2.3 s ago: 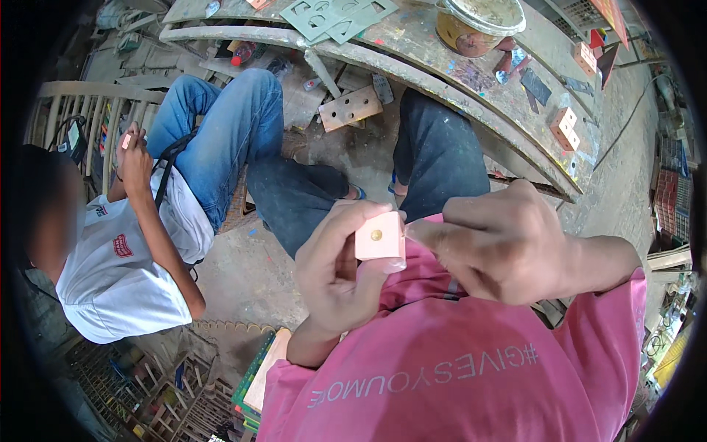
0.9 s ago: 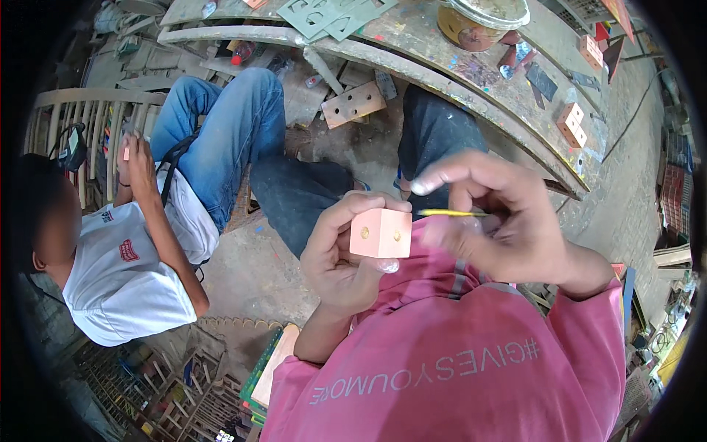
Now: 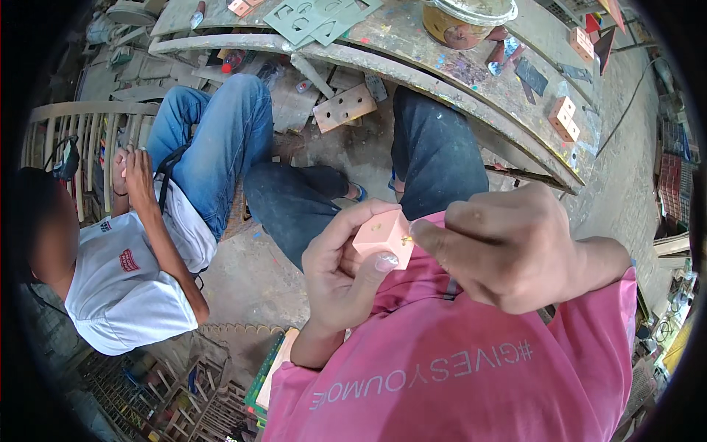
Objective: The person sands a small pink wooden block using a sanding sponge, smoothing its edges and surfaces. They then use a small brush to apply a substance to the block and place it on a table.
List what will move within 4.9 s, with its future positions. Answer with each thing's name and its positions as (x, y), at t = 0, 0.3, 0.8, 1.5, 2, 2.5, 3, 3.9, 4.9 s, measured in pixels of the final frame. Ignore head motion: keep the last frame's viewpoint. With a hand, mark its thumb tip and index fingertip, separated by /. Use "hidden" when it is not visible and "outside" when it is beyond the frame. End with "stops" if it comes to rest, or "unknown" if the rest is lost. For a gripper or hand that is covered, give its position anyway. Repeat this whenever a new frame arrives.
pink wooden cube with holes: (383, 239) (392, 238) (398, 227) (401, 229) (427, 237) (426, 245) (417, 237) (414, 231) (409, 230)
thin yellow brush-like tool: (409, 238) (416, 232) (426, 224) (466, 193) (472, 159) (506, 189) (484, 201) (442, 224) (440, 221)
left hand: (394, 256)/(385, 204) (407, 253)/(391, 207) (412, 240)/(397, 198) (424, 241)/(400, 207) (437, 258)/(414, 214) (440, 263)/(407, 214) (431, 242)/(416, 215) (433, 242)/(401, 207) (429, 245)/(401, 206)
right hand: (455, 253)/(437, 231) (464, 252)/(440, 236) (468, 238)/(470, 234) (469, 219)/(457, 189) (454, 169)/(474, 109) (486, 217)/(484, 179) (478, 250)/(463, 229) (473, 237)/(458, 214) (479, 231)/(455, 215)

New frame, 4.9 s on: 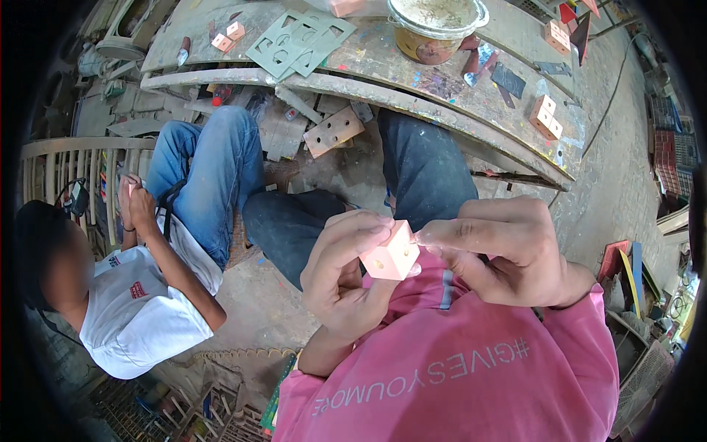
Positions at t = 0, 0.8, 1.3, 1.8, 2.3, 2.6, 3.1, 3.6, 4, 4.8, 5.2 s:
pink wooden cube with holes: (390, 251) (394, 253) (385, 255) (388, 251) (392, 244) (398, 252) (399, 247) (382, 218) (334, 166) (355, 158) (350, 155)
thin yellow brush-like tool: (415, 241) (413, 247) (412, 251) (412, 278) (438, 175) (500, 130) (465, 174) (494, 109) (503, 84) stops
left hand: (412, 262)/(379, 230) (389, 253)/(386, 235) (397, 257)/(374, 230) (409, 253)/(365, 240) (417, 251)/(367, 226) (419, 255)/(374, 229) (423, 255)/(378, 217) (400, 230)/(359, 197) (345, 169)/(332, 158) (365, 163)/(354, 150) (361, 159)/(348, 146)
right hand: (455, 246)/(428, 234) (468, 261)/(431, 248) (462, 247)/(431, 239) (443, 267)/(428, 242) (406, 232)/(432, 118) (468, 141)/(484, 97) (463, 190)/(466, 144) (522, 69)/(525, 64) (431, 16)/(429, 14) (427, 22)/(429, 21) (425, 21)/(432, 21)

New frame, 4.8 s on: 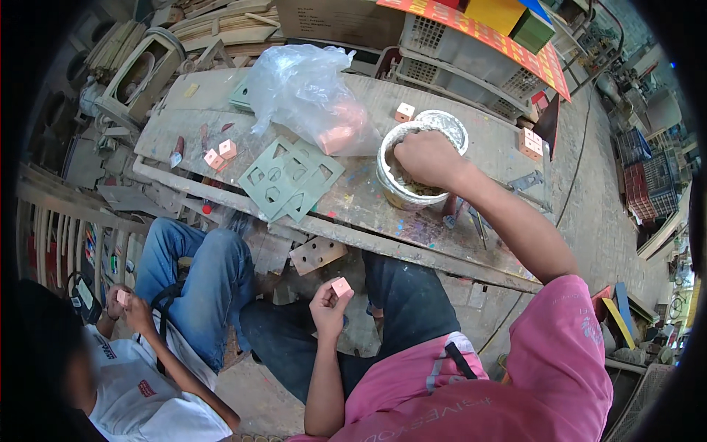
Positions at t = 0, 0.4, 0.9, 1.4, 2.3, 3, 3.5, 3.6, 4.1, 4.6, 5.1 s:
pink wooden cube with holes: (341, 287) (338, 290) (334, 264) (322, 298) (334, 310) (337, 309) (334, 309) (331, 309) (332, 311) (335, 301) (264, 306)
left hand: (351, 292)/(340, 280) (348, 293)/(336, 280) (356, 279)/(330, 249) (347, 306)/(307, 280) (353, 317)/(321, 289) (349, 316)/(322, 288) (352, 322)/(321, 286) (350, 320)/(318, 287) (348, 315)/(310, 291) (345, 308)/(314, 287) (286, 307)/(242, 290)
right hand: (411, 162)/(413, 159) (410, 162)/(416, 160) (430, 187)/(436, 188) (375, 304)/(376, 265) (341, 332)/(344, 304) (355, 332)/(340, 305) (348, 334)/(346, 301) (348, 333)/(340, 301) (352, 330)/(342, 308) (353, 243)/(354, 197) (290, 337)/(269, 294)

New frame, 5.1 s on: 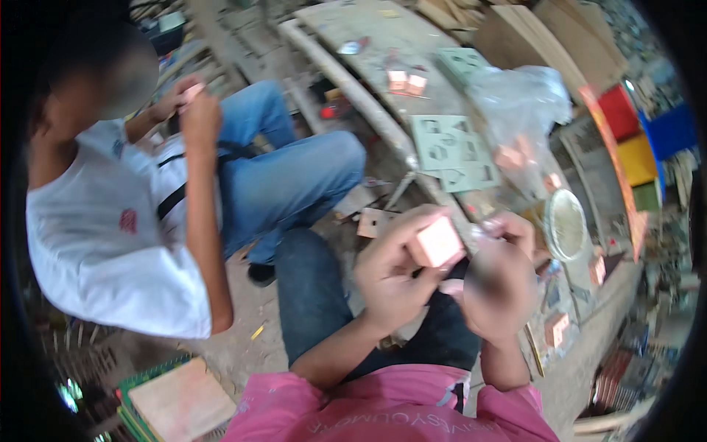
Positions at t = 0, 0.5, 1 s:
pink wooden cube with holes: (436, 243) (432, 254) (442, 261)
left hand: (453, 258)/(435, 212) (445, 269)/(436, 224) (459, 285)/(440, 225)
right hand: (441, 290)/(474, 237) (436, 286)/(451, 252) (444, 289)/(459, 255)

